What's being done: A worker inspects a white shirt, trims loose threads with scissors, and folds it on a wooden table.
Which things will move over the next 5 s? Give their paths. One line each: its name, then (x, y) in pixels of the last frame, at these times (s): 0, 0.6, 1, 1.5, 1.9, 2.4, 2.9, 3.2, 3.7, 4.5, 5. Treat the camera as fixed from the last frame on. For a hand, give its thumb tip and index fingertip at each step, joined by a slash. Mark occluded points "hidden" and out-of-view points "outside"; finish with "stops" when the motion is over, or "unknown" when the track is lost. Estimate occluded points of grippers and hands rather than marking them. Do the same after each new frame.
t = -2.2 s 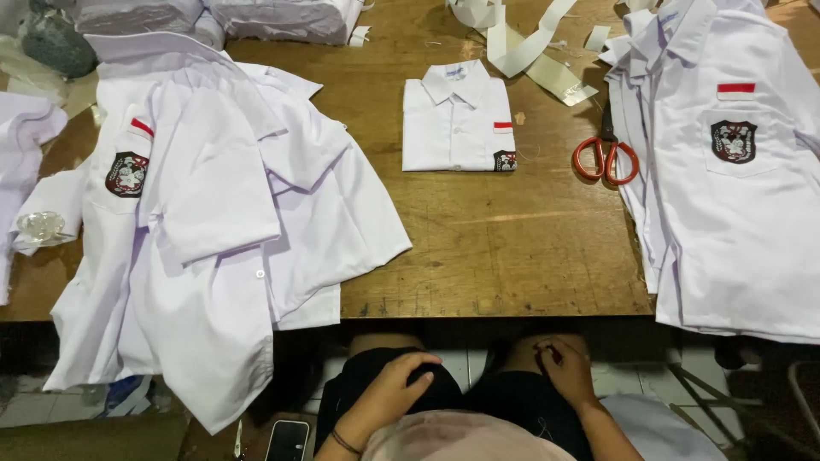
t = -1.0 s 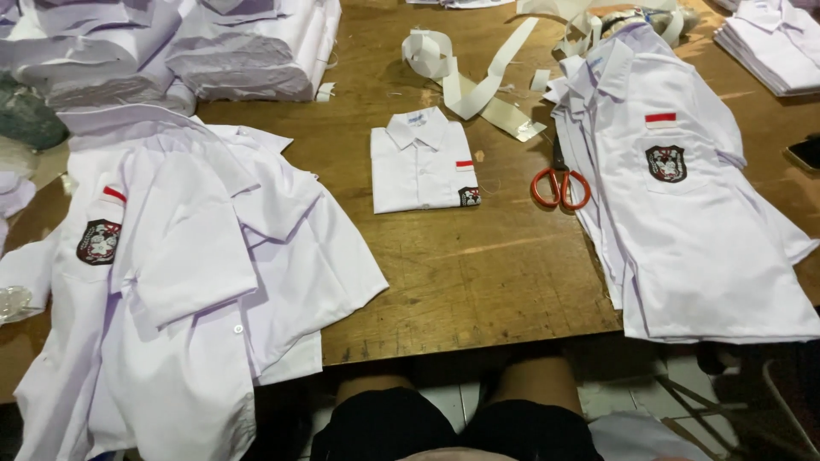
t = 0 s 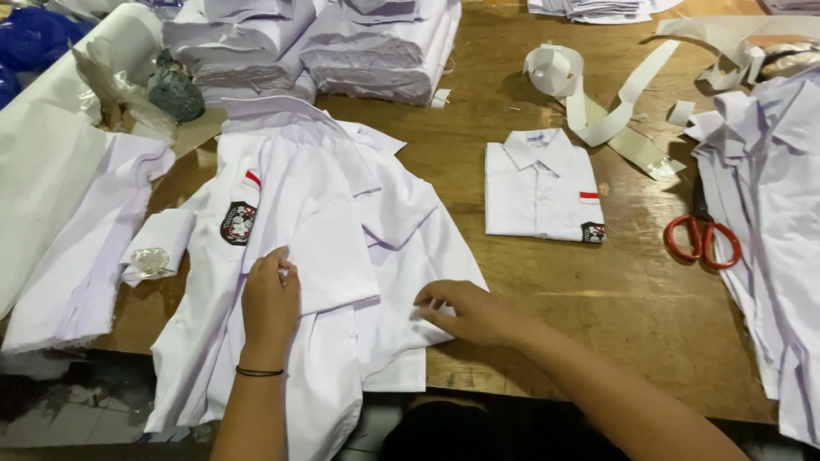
white short-sleeved uniform shirt: (297, 256) (296, 249) (296, 250) (329, 268) (372, 262) (510, 275) (607, 331) (632, 365) (627, 369) (700, 402) (790, 441)
left hand: (291, 269)/(284, 251) (276, 244)/(276, 243) (375, 270)/(380, 260) (333, 249)/(301, 213) (329, 225)/(328, 230) (325, 190)/(326, 199) (668, 402)/(668, 393) (642, 386)/(644, 368) (620, 308)/(608, 265) (745, 349)/(772, 301) (763, 362)/(747, 350)
right hand: (421, 315)/(419, 307) (339, 232)/(338, 229) (337, 209)/(349, 209) (369, 204)/(375, 200) (453, 179)/(449, 169) (725, 200)/(709, 188) (746, 205)/(756, 204) (703, 231)/(705, 230) (675, 285)/(692, 248) (780, 375)/(775, 325) outside

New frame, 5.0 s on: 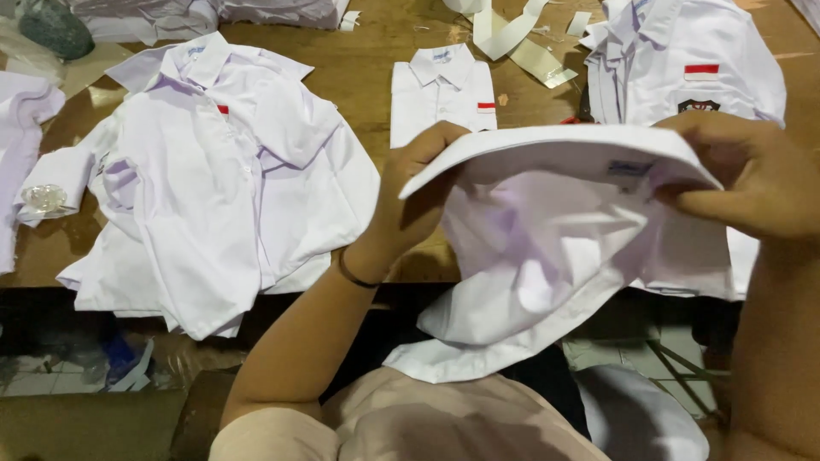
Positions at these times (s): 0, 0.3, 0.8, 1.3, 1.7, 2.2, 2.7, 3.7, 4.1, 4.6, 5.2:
white short-sleeved uniform shirt: (545, 243) (468, 250) (492, 233) (465, 245) (468, 206) (470, 243) (457, 243) (457, 245) (447, 241) (446, 244) (457, 246)
left hand: (468, 152)/(481, 157) (386, 166)/(391, 148) (328, 148)/(317, 186) (360, 166)/(338, 179) (339, 126)/(332, 127) (393, 180)/(387, 152) (455, 232)/(474, 202) (493, 248)/(484, 210) (525, 264)/(513, 223) (507, 246)/(506, 239) (503, 243)/(512, 231)
right hand: (666, 204)/(640, 162) (613, 192)/(611, 198) (673, 124)/(687, 104) (576, 167)/(605, 128) (590, 109)/(626, 60) (545, 177)/(547, 169) (555, 202)/(558, 169) (562, 187)/(561, 186) (539, 225)/(577, 201) (582, 250)/(590, 231) (600, 217)/(602, 202)

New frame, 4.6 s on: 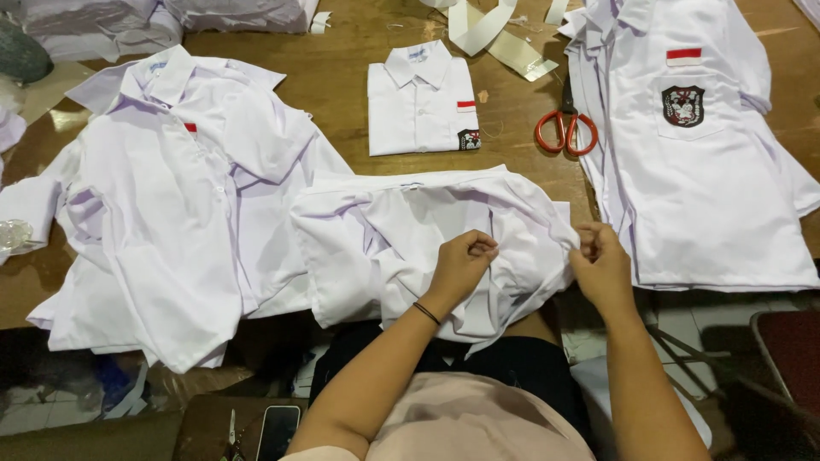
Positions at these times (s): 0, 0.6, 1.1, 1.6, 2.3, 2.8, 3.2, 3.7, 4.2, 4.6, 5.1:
white short-sleeved uniform shirt: (433, 254) (444, 255) (444, 255) (442, 254) (440, 256) (443, 256) (442, 256) (434, 226) (428, 220) (430, 214) (431, 209)
left hand: (496, 252)/(494, 245) (491, 251)/(499, 239) (507, 258)/(511, 241) (511, 269)/(510, 236) (501, 250)/(499, 251) (421, 206)/(420, 203) (348, 208)/(323, 189) (296, 121)/(299, 120) (393, 169)/(402, 148) (479, 217)/(468, 188) (483, 191)/(482, 187)
right hand: (573, 251)/(580, 231) (590, 215)/(590, 199) (512, 265)/(512, 260) (510, 257)/(512, 257) (530, 225)/(525, 215) (523, 214)/(526, 210) (512, 199)/(526, 179) (525, 137)/(522, 130) (512, 164)/(518, 144) (498, 185)/(486, 171) (488, 172)/(489, 175)

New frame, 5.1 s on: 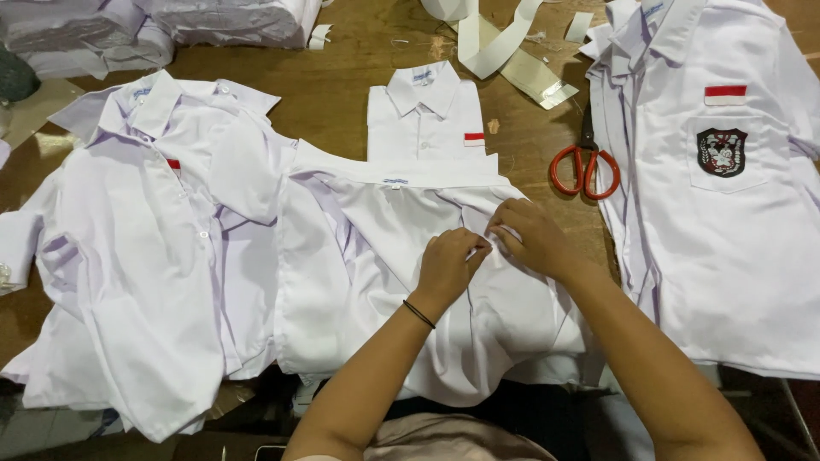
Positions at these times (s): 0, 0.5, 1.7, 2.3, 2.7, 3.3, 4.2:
white short-sleeved uniform shirt: (429, 262) (431, 267) (420, 271) (421, 270) (425, 276) (425, 276) (428, 285)
red-handled scissors: (586, 154) (584, 149) (540, 282) (537, 286) (563, 293) (557, 324) (544, 338)
left hand: (487, 251)/(486, 245) (471, 231)/(469, 231) (463, 232)/(464, 235) (461, 233)/(462, 236) (454, 242)/(455, 241) (459, 289)/(457, 297) (475, 277)/(479, 285)
right hand: (493, 229)/(494, 231) (574, 171)/(596, 161) (554, 328)/(564, 297) (555, 329)/(569, 303) (571, 340)/(574, 298) (563, 373)/(574, 331) (555, 383)/(565, 339)

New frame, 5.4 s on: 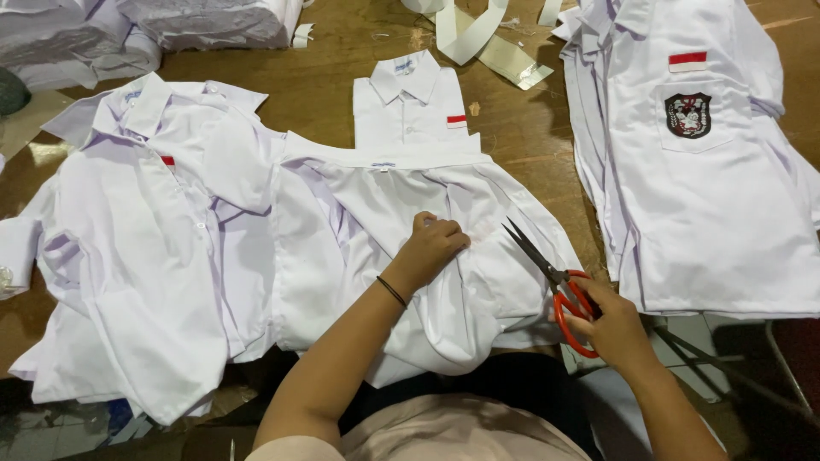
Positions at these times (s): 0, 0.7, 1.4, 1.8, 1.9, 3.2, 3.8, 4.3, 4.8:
red-handled scissors: (557, 279) (552, 270) (545, 263) (552, 265) (558, 278) (576, 278) (570, 290) (582, 285) (573, 280)
left hand: (460, 246)/(464, 245) (468, 253)/(469, 250) (460, 247)/(465, 246) (451, 247)/(457, 254) (453, 249)/(459, 256) (453, 243)/(457, 242) (471, 268)/(472, 263) (485, 234)/(493, 226) (496, 214)/(501, 222)
right hand: (562, 322)/(572, 282) (555, 315)/(569, 276) (557, 291)/(565, 255) (568, 293)/(573, 260) (577, 309)/(579, 269) (581, 317)/(588, 289) (578, 328)/(585, 298) (586, 319)/(595, 292) (581, 311)/(594, 290)

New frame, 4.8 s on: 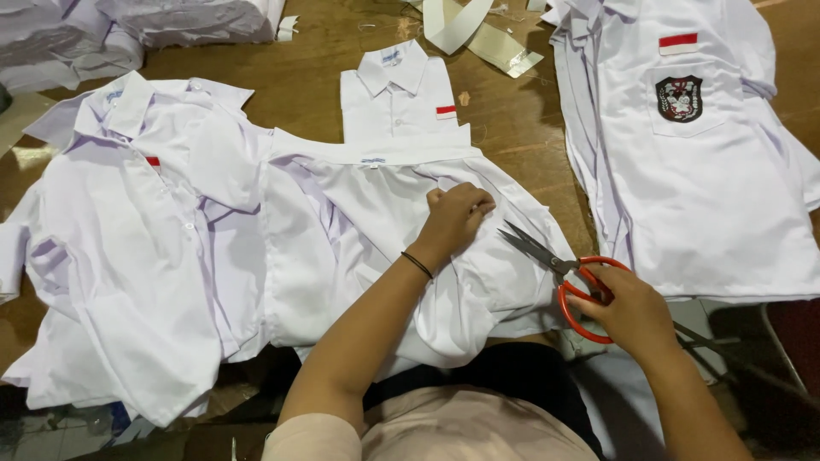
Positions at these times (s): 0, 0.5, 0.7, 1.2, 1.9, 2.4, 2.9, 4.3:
red-handled scissors: (564, 269) (540, 245) (535, 239) (532, 240) (548, 159) (536, 152) stops
left hand: (486, 205)/(490, 213) (474, 188)/(473, 191) (476, 187)/(473, 189) (478, 186)/(476, 187) (450, 187)/(447, 181) (507, 145)/(516, 128) (473, 179)/(479, 173) (526, 216)/(532, 204)
right hand: (572, 300)/(585, 278) (544, 277)/(562, 245) (542, 272)/(558, 240) (544, 267)/(554, 241) (544, 183)/(566, 169) (536, 172)/(553, 159) (537, 166)/(558, 151) (537, 172)/(559, 157)

